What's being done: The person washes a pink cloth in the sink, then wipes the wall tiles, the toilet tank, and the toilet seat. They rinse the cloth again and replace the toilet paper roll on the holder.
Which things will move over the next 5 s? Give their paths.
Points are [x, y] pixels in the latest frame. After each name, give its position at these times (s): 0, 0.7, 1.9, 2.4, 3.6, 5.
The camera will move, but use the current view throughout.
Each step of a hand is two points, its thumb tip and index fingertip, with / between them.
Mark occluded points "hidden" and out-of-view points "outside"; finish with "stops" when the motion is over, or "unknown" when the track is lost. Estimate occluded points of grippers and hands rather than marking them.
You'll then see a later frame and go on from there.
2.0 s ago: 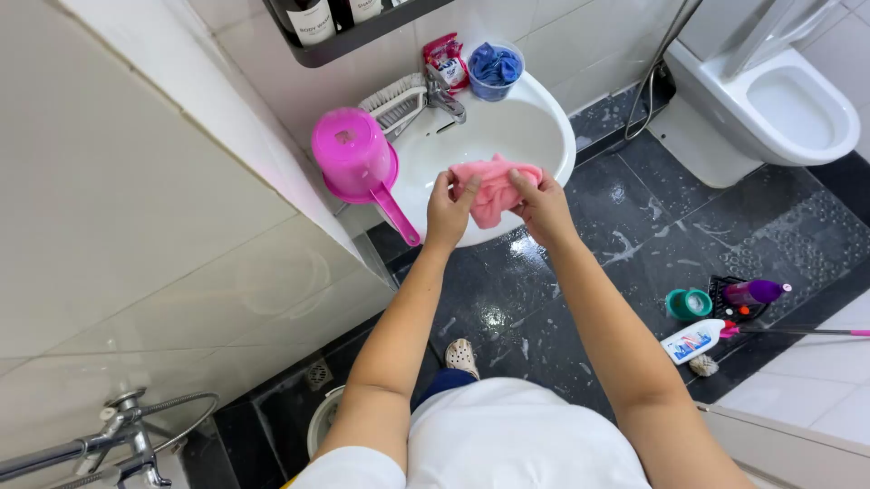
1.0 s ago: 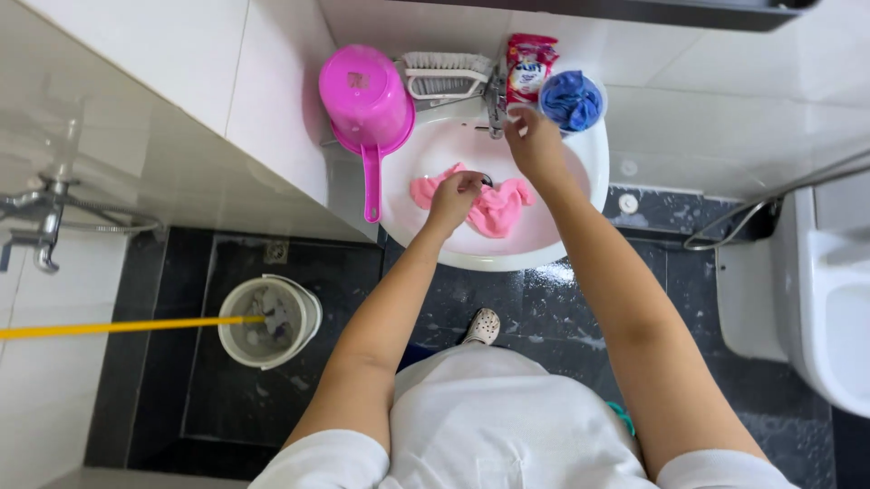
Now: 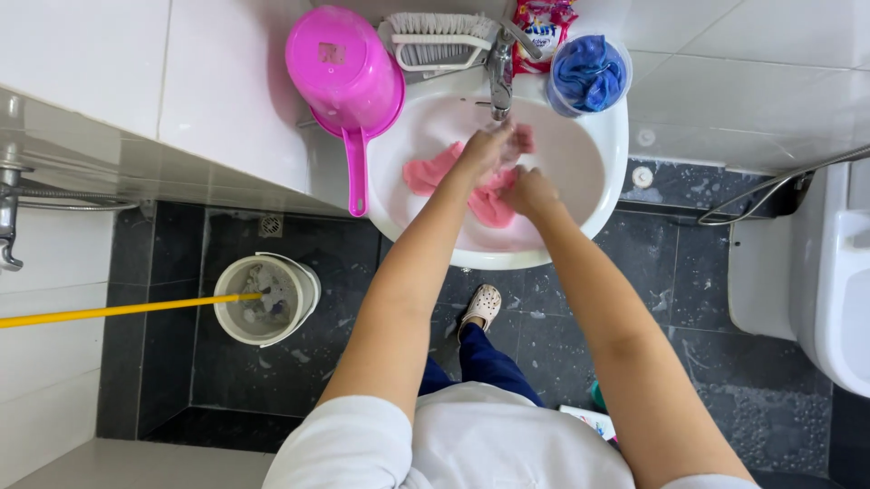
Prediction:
pink cloth: [478, 185] [511, 169] [547, 158] [503, 195] [388, 169] [427, 159]
chrome faucet lever: [522, 39] [522, 39] hidden hidden [461, 60] [435, 95]
left hand: [512, 120]/[525, 128] [548, 197]/[540, 171] [515, 89]/[531, 121] [475, 114]/[479, 155] [350, 133]/[353, 129] [404, 127]/[410, 126]
right hand: [502, 188]/[519, 162] [536, 141]/[510, 145] [557, 141]/[545, 155] [522, 160]/[502, 163] [489, 80]/[500, 45] [454, 142]/[436, 148]

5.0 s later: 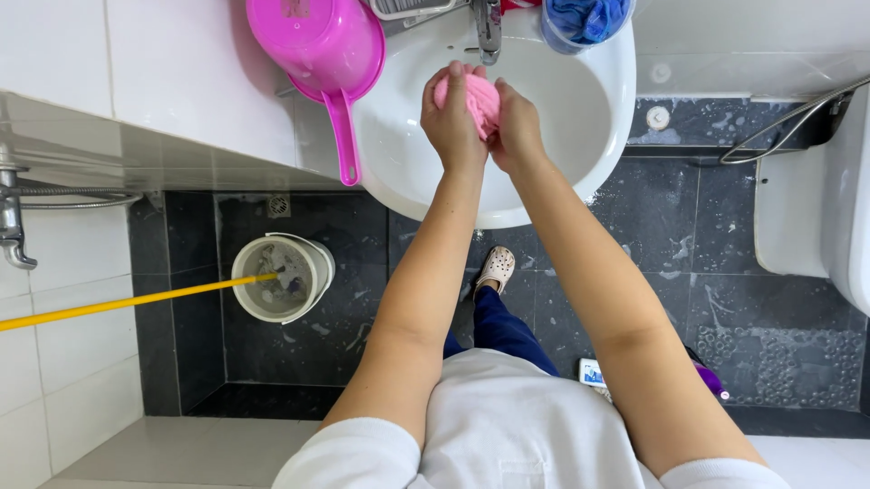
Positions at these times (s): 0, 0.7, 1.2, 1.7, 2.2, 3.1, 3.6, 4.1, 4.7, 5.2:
pink cloth: [476, 102] [495, 132] [498, 112] [476, 132] [476, 132] [443, 127] [465, 90] [501, 73] [507, 88] [517, 95]
chrome faucet lever: [487, 15] [487, 15] [487, 15] outside outside outside stops
left hand: [452, 67]/[456, 66] [476, 70]/[473, 99] [465, 69]/[477, 73] [492, 86]/[498, 88] [492, 84]/[499, 88] [482, 60]/[499, 63] [434, 64]/[441, 72] [472, 73]/[471, 86] [459, 70]/[465, 75] [483, 89]/[454, 85]
right hand: [501, 79]/[481, 90] [506, 106]/[493, 114] [522, 82]/[519, 83] [500, 8]/outside outside [461, 138]/[458, 124] [461, 73]/[476, 47] [522, 80]/[537, 74] [539, 84]/[527, 64] [586, 64]/[574, 65]

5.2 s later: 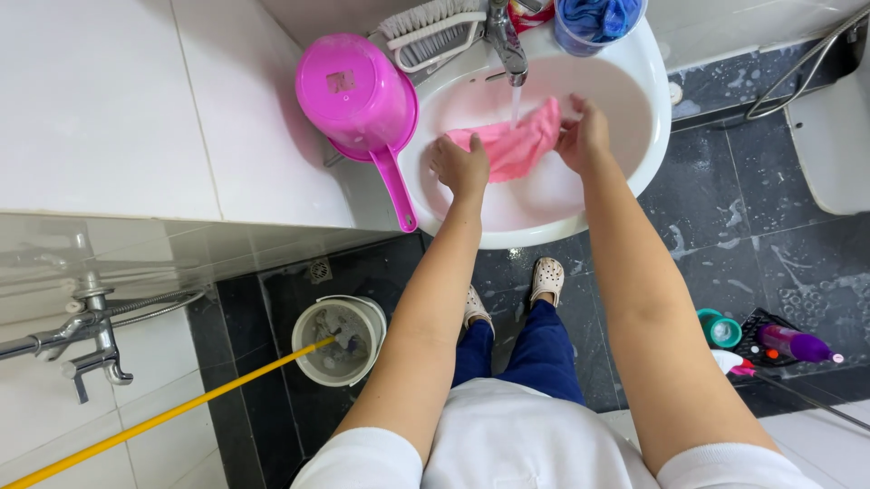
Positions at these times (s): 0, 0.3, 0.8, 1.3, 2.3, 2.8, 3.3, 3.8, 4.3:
pink cloth: [508, 145] [502, 143] [461, 162] [461, 162] [493, 174] [438, 172] [480, 173] [479, 179] [496, 203]
chrome faucet lever: [463, 18] [463, 18] [463, 18] [463, 18] [463, 18] [463, 18] [463, 18] [474, 130] [487, 128]
left hand: [474, 137]/[445, 135] [493, 118]/[488, 113] [497, 127]/[502, 124] [500, 135]/[511, 126] [454, 165]/[453, 168] [469, 169]/[459, 147] [467, 161]/[456, 145] [471, 183]/[475, 153] [469, 194]/[480, 168]
right hand: [571, 104]/[559, 104] [532, 152]/[558, 128] [498, 159]/[499, 163] [493, 162]/[490, 154] [525, 138]/[529, 136] [471, 145]/[477, 135] [518, 149]/[515, 146] [485, 111]/[472, 86] [516, 173]/[489, 181]

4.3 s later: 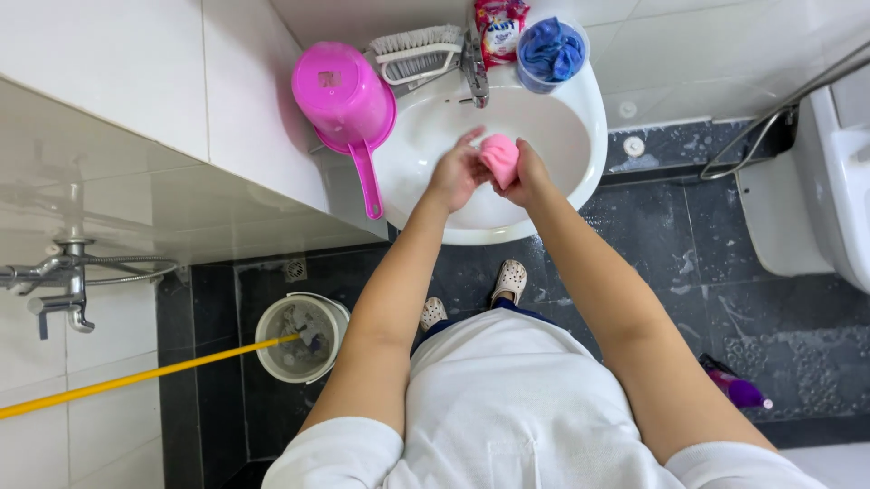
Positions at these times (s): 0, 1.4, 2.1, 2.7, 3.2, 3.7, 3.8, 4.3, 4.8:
pink cloth: [499, 159] [519, 181] hidden hidden [602, 140] [759, 171] [793, 179] outside outside
left hand: [474, 148]/[485, 128] [536, 171]/[546, 181] [528, 180]/[524, 188] [557, 169]/[536, 172] [588, 127]/[586, 126] [716, 182]/[745, 146] [743, 191]/[788, 145] [866, 177]/[867, 156] [856, 86]/[857, 80]
right hand: [519, 137]/[493, 146] [506, 227]/[503, 221] [486, 211]/[483, 200] [488, 202]/[488, 195] [645, 139]/[620, 137] [766, 177]/[784, 169] [793, 182]/[810, 174] outside outside

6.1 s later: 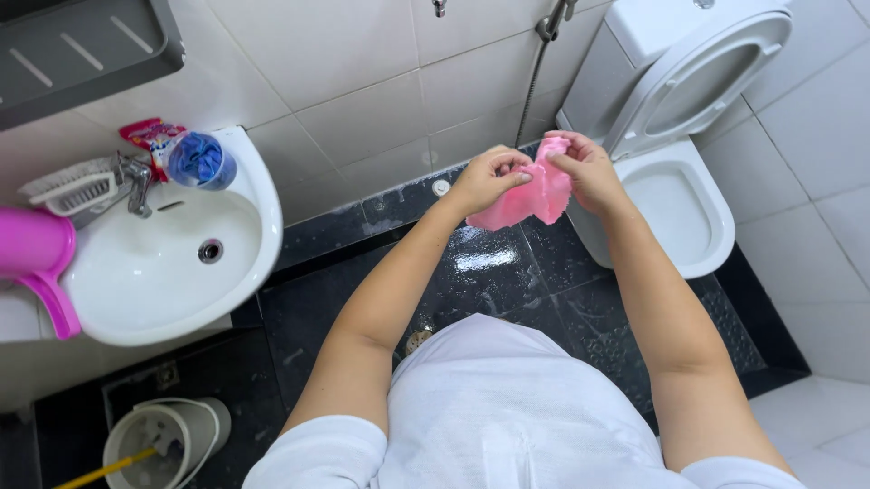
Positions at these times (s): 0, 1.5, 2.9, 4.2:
pink cloth: [527, 192] [489, 213] [371, 67] outside
left hand: [529, 180]/[531, 168] [468, 190]/[459, 149] [282, 60]/[271, 59] outside
right hand: [554, 155]/[550, 134] [482, 192]/[475, 163] [442, 36]/[438, 27] outside

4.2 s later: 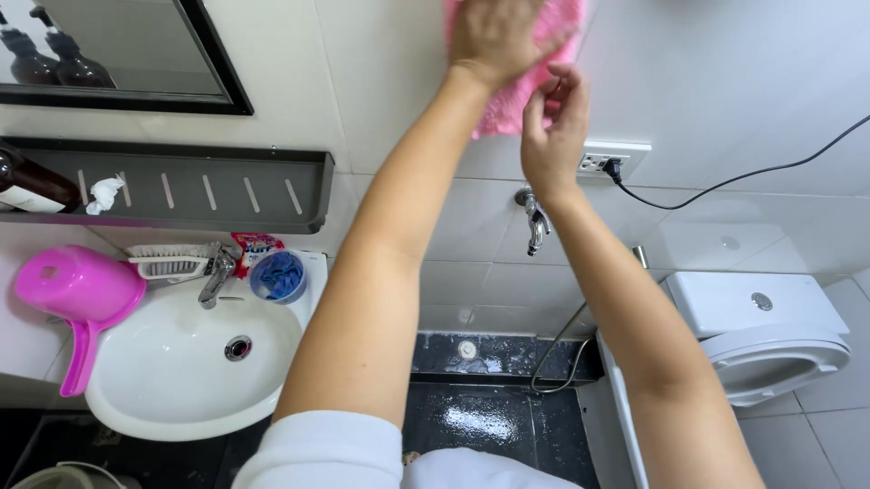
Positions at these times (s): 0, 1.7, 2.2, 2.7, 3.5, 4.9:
pink cloth: [517, 57] hidden hidden [416, 153] [344, 237] [578, 213]
right hand: [533, 93]/[548, 63] [442, 156]/[427, 110] [464, 189]/[492, 146] [442, 236]/[435, 200] [362, 278]/[355, 252] [578, 251]/[620, 226]

